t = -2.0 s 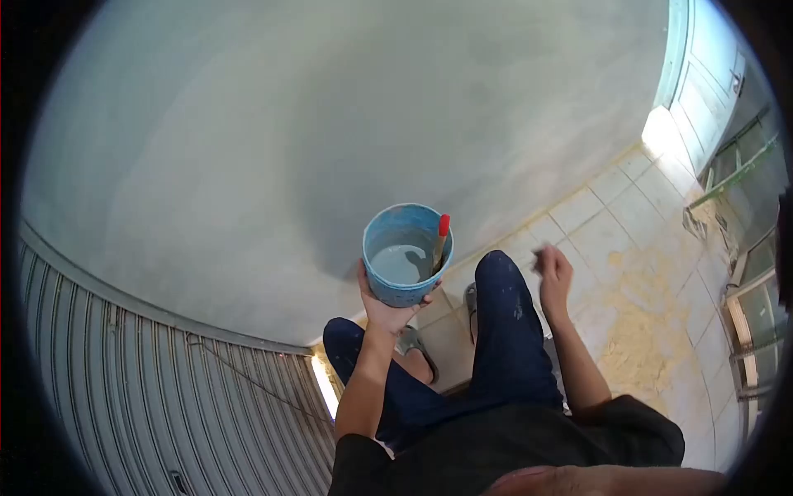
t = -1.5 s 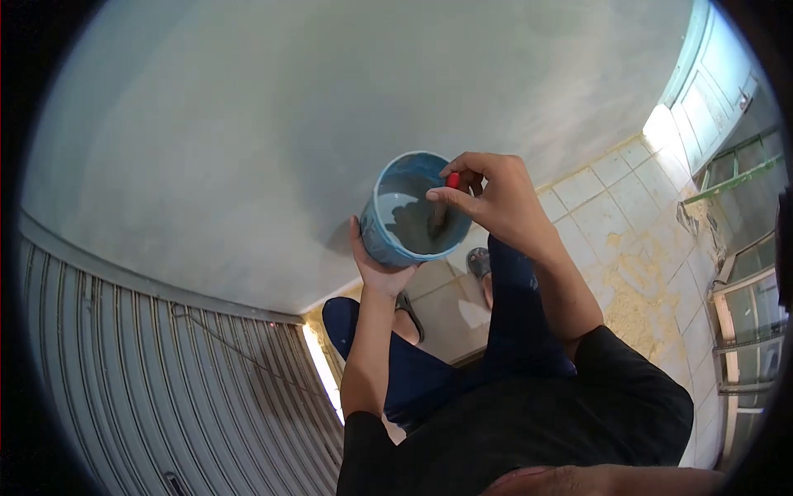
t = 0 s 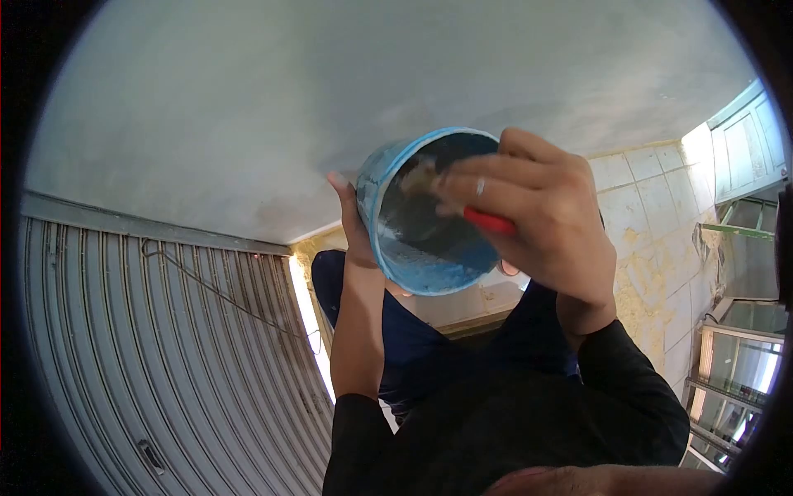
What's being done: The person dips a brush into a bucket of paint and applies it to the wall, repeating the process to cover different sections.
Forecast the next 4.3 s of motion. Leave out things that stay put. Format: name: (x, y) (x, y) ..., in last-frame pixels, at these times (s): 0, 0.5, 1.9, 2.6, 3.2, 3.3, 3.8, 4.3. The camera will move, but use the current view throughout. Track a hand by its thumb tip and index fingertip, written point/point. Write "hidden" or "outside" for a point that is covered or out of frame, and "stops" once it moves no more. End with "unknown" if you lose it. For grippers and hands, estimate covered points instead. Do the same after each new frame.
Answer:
blue paint bucket: (428, 211) (427, 211) (435, 211) (435, 189) (434, 168) (431, 166) (433, 164) (421, 168)
paintbrush with red-tipped handle: (451, 196) (457, 187) (475, 208) (481, 174) (491, 135) (487, 139) (478, 149) (483, 155)
left hand: (324, 181)/(397, 169) (318, 185)/(395, 165) (323, 184)/(389, 169) (329, 176)/(393, 158) (341, 173)/(398, 149) (339, 172)/(396, 148) (338, 175)/(395, 150) (343, 184)/(394, 159)
right hand: (467, 221)/(450, 201) (475, 206)/(464, 183) (496, 218)/(487, 206) (492, 182)/(500, 165) (486, 135)/(515, 125) (481, 146)/(505, 136) (475, 158)/(488, 143) (473, 164)/(486, 153)

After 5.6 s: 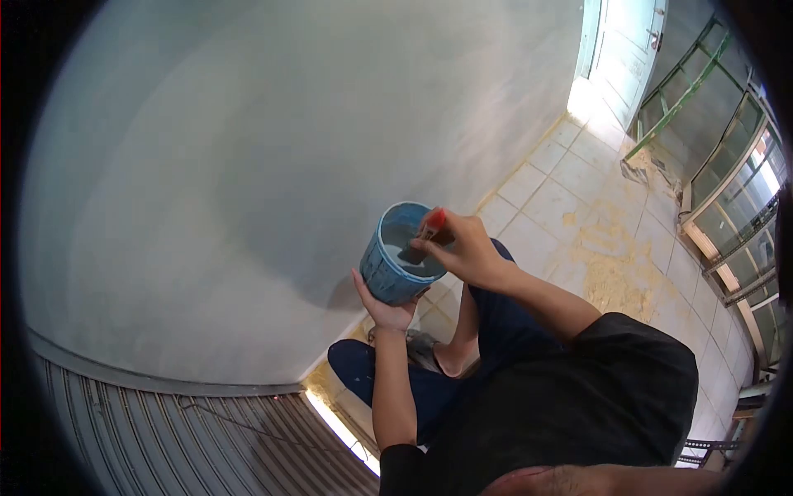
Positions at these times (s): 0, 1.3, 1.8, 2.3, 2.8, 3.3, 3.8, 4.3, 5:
paintbrush with red-tipped handle: (424, 236) (443, 189) (428, 203) (432, 206) (438, 145) outside (320, 55) (497, 0) (323, 27)
right hand: (417, 246)/(428, 229) (440, 187)/(444, 179) (421, 215)/(422, 207) (425, 209)/(430, 207) (439, 140)/(430, 142) outside (308, 65)/(299, 54) outside (305, 38)/(301, 28)

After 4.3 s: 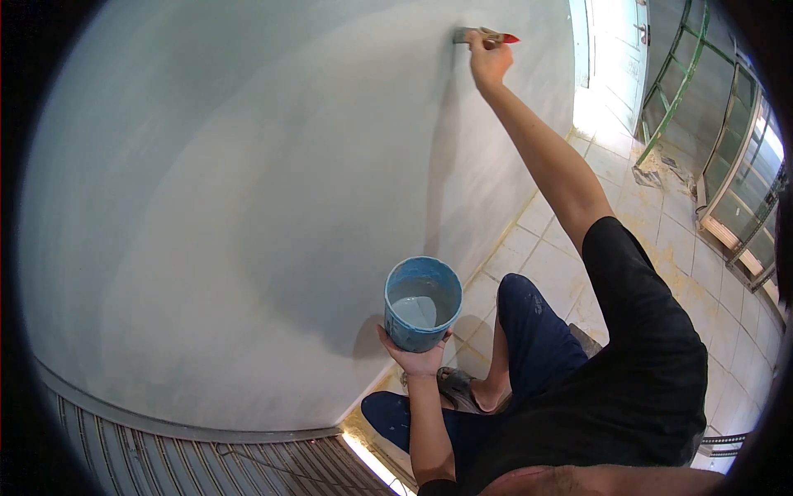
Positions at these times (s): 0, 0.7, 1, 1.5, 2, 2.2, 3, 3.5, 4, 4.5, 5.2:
paintbrush with red-tipped handle: (484, 37) (314, 108) (454, 12) (304, 79) (324, 70) (456, 28) (296, 228) (478, 59) (332, 130) (295, 144) (356, 75)
right hand: (470, 31)/(475, 32) (299, 122)/(293, 112) (433, 12)/(433, 15) (299, 88)/(293, 83) (302, 82)/(296, 69) (433, 28)/(434, 24) (291, 231)/(273, 226) (466, 55)/(470, 51) (317, 132)/(309, 125) (278, 155)/(269, 147) (342, 77)/(338, 68)

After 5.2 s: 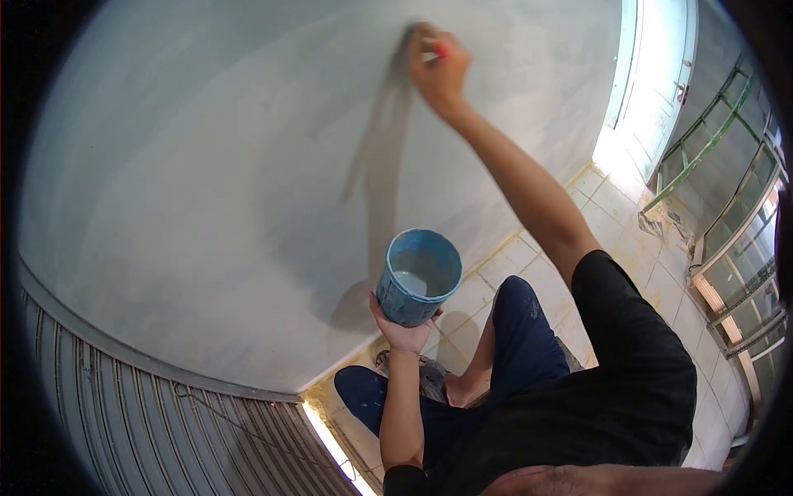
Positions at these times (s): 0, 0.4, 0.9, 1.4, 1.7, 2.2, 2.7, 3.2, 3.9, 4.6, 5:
blue paint bucket: (419, 278) (416, 278) (413, 280) (415, 277) (415, 277) (413, 279) (412, 277) (404, 279) (398, 278) (400, 280) (363, 286)
paintbrush with red-tipped handle: (429, 43) (232, 187) (482, 19) (289, 65) (231, 92) (521, 29) (346, 141) (470, 88) (366, 145) (521, 63) (380, 197)
left hand: (366, 296)/(405, 275) (366, 295)/(405, 275) (364, 297)/(402, 277) (366, 295)/(402, 275) (366, 293)/(401, 275) (364, 298)/(398, 276) (363, 295)/(400, 275) (357, 304)/(392, 277) (354, 302)/(386, 277) (356, 305)/(385, 278) (330, 316)/(359, 281)
right hand: (416, 41)/(415, 32) (230, 196)/(208, 184) (461, 13)/(465, 12) (290, 81)/(277, 54) (221, 108)/(216, 104) (511, 25)/(514, 25) (341, 153)/(325, 139) (457, 83)/(452, 80) (352, 154)/(343, 150) (513, 58)/(513, 50) (372, 200)/(362, 189)

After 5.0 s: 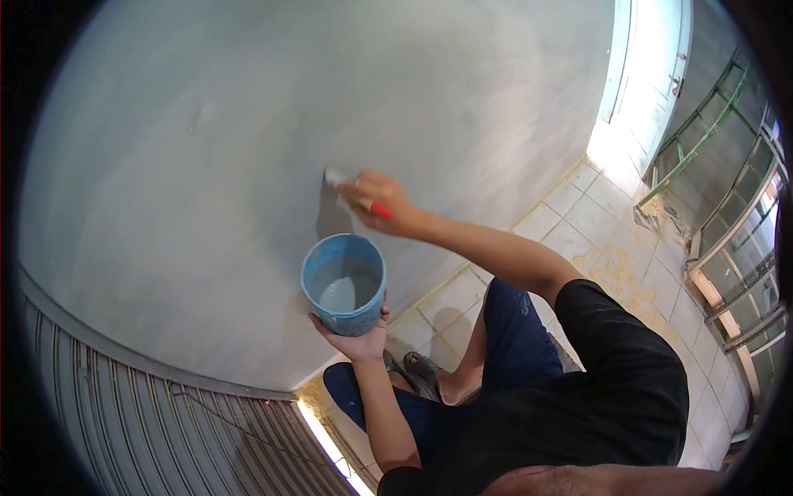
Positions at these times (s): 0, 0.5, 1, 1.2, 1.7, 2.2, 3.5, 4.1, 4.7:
blue paint bucket: (344, 284) (340, 283) (371, 274) (371, 274) (378, 285) (373, 292) stops
paintbrush with red-tipped handle: (357, 196) (466, 156) (417, 237) (421, 235) (456, 192) (386, 272) (388, 293) (380, 280) (379, 281)
left hand: (312, 314)/(341, 279) (303, 316)/(331, 282) (325, 301)/(348, 275) (326, 298)/(347, 273) (319, 292)/(340, 273) (314, 292)/(341, 272) stops
right hand: (350, 199)/(338, 188) (454, 146)/(456, 141) (402, 243)/(405, 236) (412, 240)/(415, 239) (457, 186)/(455, 185) (388, 279)/(383, 267) (395, 292)/(393, 283) (385, 287)/(388, 280) (388, 285)/(382, 275)

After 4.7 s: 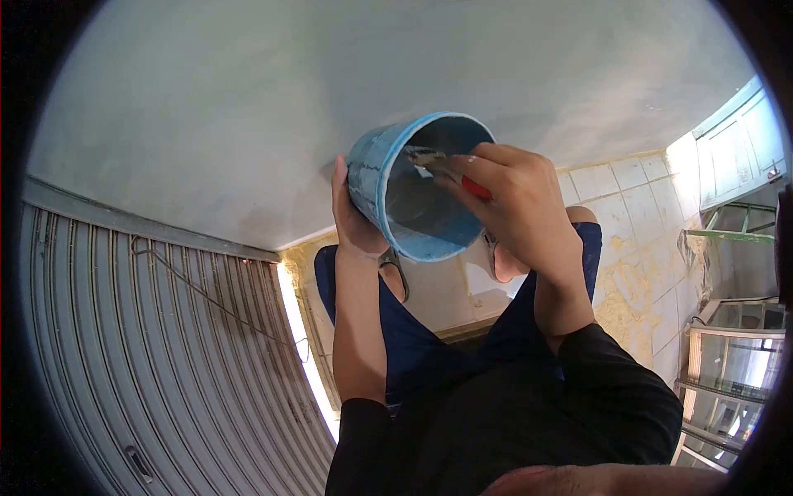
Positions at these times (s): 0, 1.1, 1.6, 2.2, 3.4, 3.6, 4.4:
blue paint bucket: (419, 186) (417, 187) (423, 186) (424, 190) (416, 172) (416, 170) (420, 164)
paintbrush with red-tipped handle: (446, 171) (425, 207) (466, 182) (466, 184) (452, 168) (449, 167) (467, 141)
right hand: (456, 182)/(456, 165) (457, 234)/(445, 217) (481, 199)/(475, 181) (484, 196)/(476, 175) (441, 174)/(463, 170) (440, 175)/(455, 163) (452, 131)/(468, 144)

